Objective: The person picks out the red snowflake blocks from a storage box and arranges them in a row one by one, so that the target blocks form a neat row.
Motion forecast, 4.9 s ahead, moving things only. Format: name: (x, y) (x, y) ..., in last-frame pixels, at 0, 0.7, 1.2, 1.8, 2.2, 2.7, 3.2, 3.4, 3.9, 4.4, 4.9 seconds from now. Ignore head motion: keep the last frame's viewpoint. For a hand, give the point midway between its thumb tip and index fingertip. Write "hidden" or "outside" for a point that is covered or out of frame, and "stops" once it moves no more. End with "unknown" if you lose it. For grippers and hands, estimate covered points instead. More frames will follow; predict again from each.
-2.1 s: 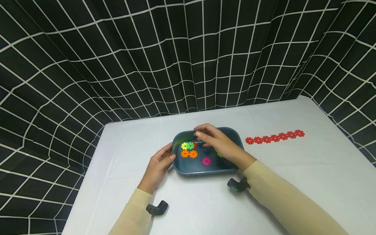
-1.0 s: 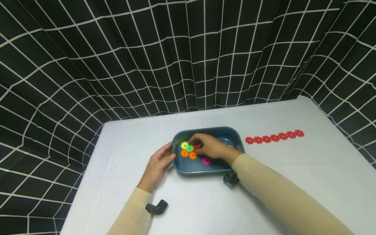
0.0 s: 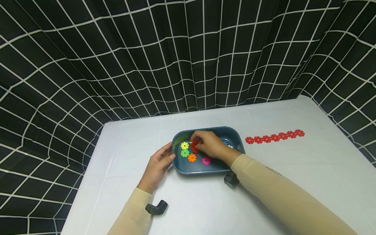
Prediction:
red snowflake block: (194, 144) (194, 140) (194, 139) (198, 138) (206, 136) (219, 133) (235, 130) (243, 128) (264, 123) (283, 122) (294, 121)
right hand: (197, 145) (196, 141) (197, 139) (202, 136) (210, 134) (223, 131) (239, 128) (247, 125) (270, 120) (286, 119) (299, 118)

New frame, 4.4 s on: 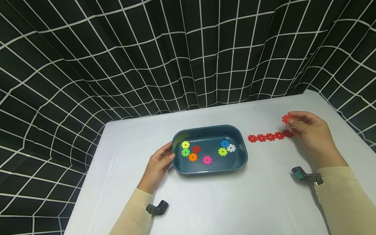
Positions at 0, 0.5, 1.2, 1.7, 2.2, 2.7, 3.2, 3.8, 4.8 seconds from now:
red snowflake block: (287, 119) (299, 119) (316, 125) (315, 127) stops
right hand: (291, 117) (304, 115) (323, 122) (325, 124) (325, 125) (326, 121) (321, 114) (294, 110) (223, 126)

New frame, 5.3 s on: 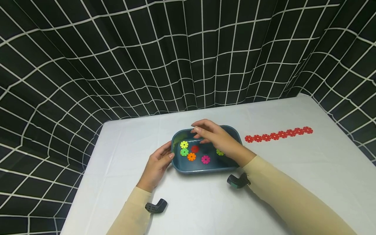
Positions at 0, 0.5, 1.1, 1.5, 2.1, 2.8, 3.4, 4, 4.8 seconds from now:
red snowflake block: hidden hidden hidden hidden hidden (187, 148) (186, 146) (185, 144) (194, 133)
right hand: (197, 128) (186, 132) (187, 143) (188, 146) (189, 147) (188, 149) (188, 148) (187, 143) (196, 133)

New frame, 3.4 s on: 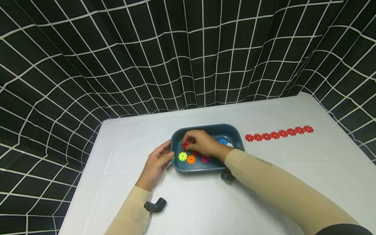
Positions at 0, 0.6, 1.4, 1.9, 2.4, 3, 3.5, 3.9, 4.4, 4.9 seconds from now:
red snowflake block: (186, 145) (185, 143) (193, 132) (206, 131) (223, 127) (253, 119) (273, 115) (302, 115) (319, 122) (317, 125)
right hand: (188, 146) (187, 142) (196, 131) (209, 129) (227, 125) (257, 116) (278, 111) (307, 112) (327, 119) (327, 123)

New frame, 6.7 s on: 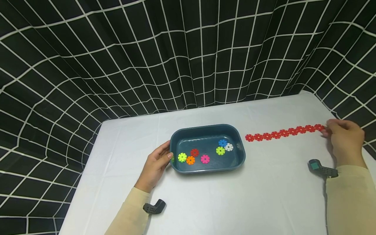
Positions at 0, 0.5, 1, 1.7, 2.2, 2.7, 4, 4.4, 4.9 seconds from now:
right hand: (336, 120) (340, 110) (317, 105) (273, 107) (246, 120) (219, 131) (195, 152) stops

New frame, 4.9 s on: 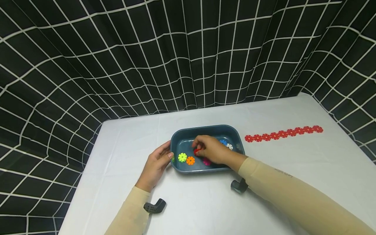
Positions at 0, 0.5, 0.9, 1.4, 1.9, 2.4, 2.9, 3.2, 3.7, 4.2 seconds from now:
red snowflake block: (198, 151) (197, 145) (199, 140) (207, 135) (225, 129) (249, 123) (271, 117) (287, 115) (317, 117) hidden
right hand: (198, 152) (198, 146) (201, 139) (209, 134) (227, 127) (253, 120) (276, 114) (293, 112) (322, 113) unknown

